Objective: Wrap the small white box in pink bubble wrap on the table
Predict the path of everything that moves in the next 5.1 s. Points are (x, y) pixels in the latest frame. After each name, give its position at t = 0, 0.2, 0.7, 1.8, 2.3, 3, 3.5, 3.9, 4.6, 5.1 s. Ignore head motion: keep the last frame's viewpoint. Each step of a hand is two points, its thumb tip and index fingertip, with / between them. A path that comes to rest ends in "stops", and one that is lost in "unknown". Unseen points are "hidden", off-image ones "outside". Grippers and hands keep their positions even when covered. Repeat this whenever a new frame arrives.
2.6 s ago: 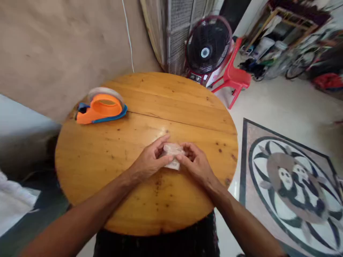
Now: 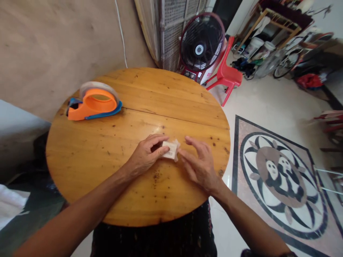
small white box: (170, 150) (170, 148) (170, 145) (169, 145) (170, 143) (169, 146) (170, 145) stops
left hand: (168, 146)/(170, 139) (169, 145)/(169, 137) (163, 140)/(165, 132) (157, 158)/(163, 131) (153, 155)/(164, 132) (156, 154)/(168, 143) (156, 151)/(163, 138) (161, 153)/(168, 143) (163, 153)/(168, 142) (169, 150)/(170, 133)
right hand: (186, 158)/(177, 150) (184, 153)/(183, 139) (171, 157)/(178, 131) (172, 156)/(177, 132) (172, 157)/(178, 131) (173, 156)/(173, 142) (174, 158)/(181, 137) (176, 155)/(177, 142) (177, 155)/(178, 152) (183, 144)/(181, 137)

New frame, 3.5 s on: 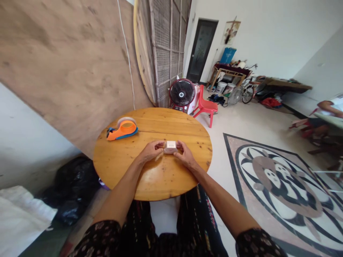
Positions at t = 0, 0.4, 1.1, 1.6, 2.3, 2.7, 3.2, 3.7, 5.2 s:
left hand: (162, 150)/(166, 143) (166, 150)/(169, 146) (167, 151)/(169, 145) (170, 148)/(169, 139) stops
right hand: (174, 154)/(177, 142) (175, 152)/(175, 144) (176, 152)/(176, 150) (178, 143)/(177, 139) (173, 139)/(172, 142) (174, 140)/(173, 140) (178, 151)/(175, 145) (179, 151)/(176, 146) (174, 141)/(172, 143)

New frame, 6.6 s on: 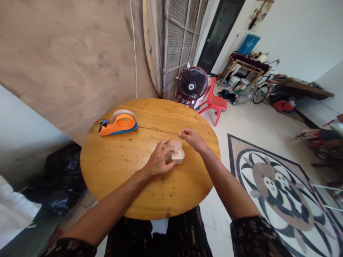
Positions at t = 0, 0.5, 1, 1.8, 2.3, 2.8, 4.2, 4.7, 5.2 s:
pink bubble wrap sheet: (177, 151) (178, 149) (177, 150) (178, 150) (179, 155) (183, 150) (186, 160) (177, 160) (177, 160)
left hand: (172, 162)/(175, 152) (173, 163)/(177, 158) (175, 166)/(179, 159) (174, 162)/(176, 151) (176, 163)/(179, 147) (177, 162)/(178, 147) (177, 152)/(174, 152) (159, 147)/(156, 147) unknown
right hand: (179, 135)/(181, 138) (180, 130)/(181, 131) (178, 129)/(179, 130) (189, 114)/(189, 117) (177, 138)/(178, 140) (190, 138)/(191, 144) (185, 154)/(180, 147) stops

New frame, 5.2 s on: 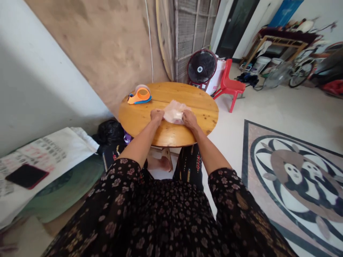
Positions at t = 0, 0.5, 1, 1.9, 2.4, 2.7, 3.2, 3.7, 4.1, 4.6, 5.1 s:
small white box: (178, 116) (178, 116) (178, 116) (178, 116) (178, 116) (178, 116) (177, 117) (191, 108) (203, 110) stops
pink bubble wrap sheet: (175, 113) (174, 113) (175, 113) (175, 107) (178, 103) (179, 111) (176, 110) (176, 110) (176, 110) (176, 110) (176, 117)
right hand: (183, 117)/(180, 115) (183, 117)/(180, 116) (182, 116)/(180, 115) (184, 116)/(180, 113) (186, 111)/(182, 112) (185, 113)/(183, 115) (176, 122)/(177, 113) (189, 111)/(191, 107) (203, 110)/(207, 104) (178, 120)/(177, 114) (178, 120)/(181, 110)

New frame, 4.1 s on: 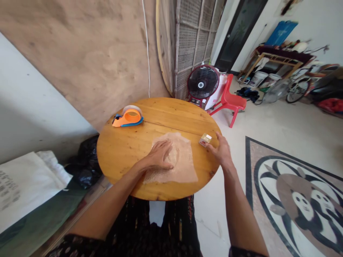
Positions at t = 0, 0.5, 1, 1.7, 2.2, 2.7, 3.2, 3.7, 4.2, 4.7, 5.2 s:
left hand: (171, 167)/(173, 143) (171, 167)/(172, 143) (171, 150)/(172, 139) (171, 149)/(167, 139) (168, 147)/(164, 140) (173, 154)/(172, 143) (174, 158)/(170, 139) (174, 158)/(170, 138) (173, 157)/(171, 141) stops
right hand: (207, 143)/(213, 134) (175, 154)/(174, 143) (174, 153)/(179, 138) (175, 153)/(181, 138) (175, 151)/(182, 138) (177, 149)/(182, 137) (182, 146)/(184, 136) (182, 145)/(179, 142) (183, 144)/(183, 142) (183, 144)/(183, 141) (185, 146)/(186, 145)

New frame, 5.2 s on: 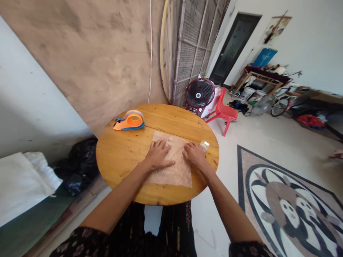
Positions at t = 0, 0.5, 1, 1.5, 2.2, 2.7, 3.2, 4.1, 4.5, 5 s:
small white box: (204, 146) (204, 146) (203, 147) (185, 158) (178, 155) (174, 150) (171, 153) stops
left hand: (174, 163)/(172, 147) (174, 163)/(179, 151) (175, 163)/(179, 151) (175, 163)/(179, 151) (172, 163)/(176, 144) (164, 158)/(169, 142) stops
right hand: (185, 151)/(186, 150) (186, 151)/(186, 151) (201, 148)/(205, 136) (188, 162)/(183, 153) (180, 157)/(178, 153) (171, 156)/(171, 147) (169, 159)/(167, 148) unknown

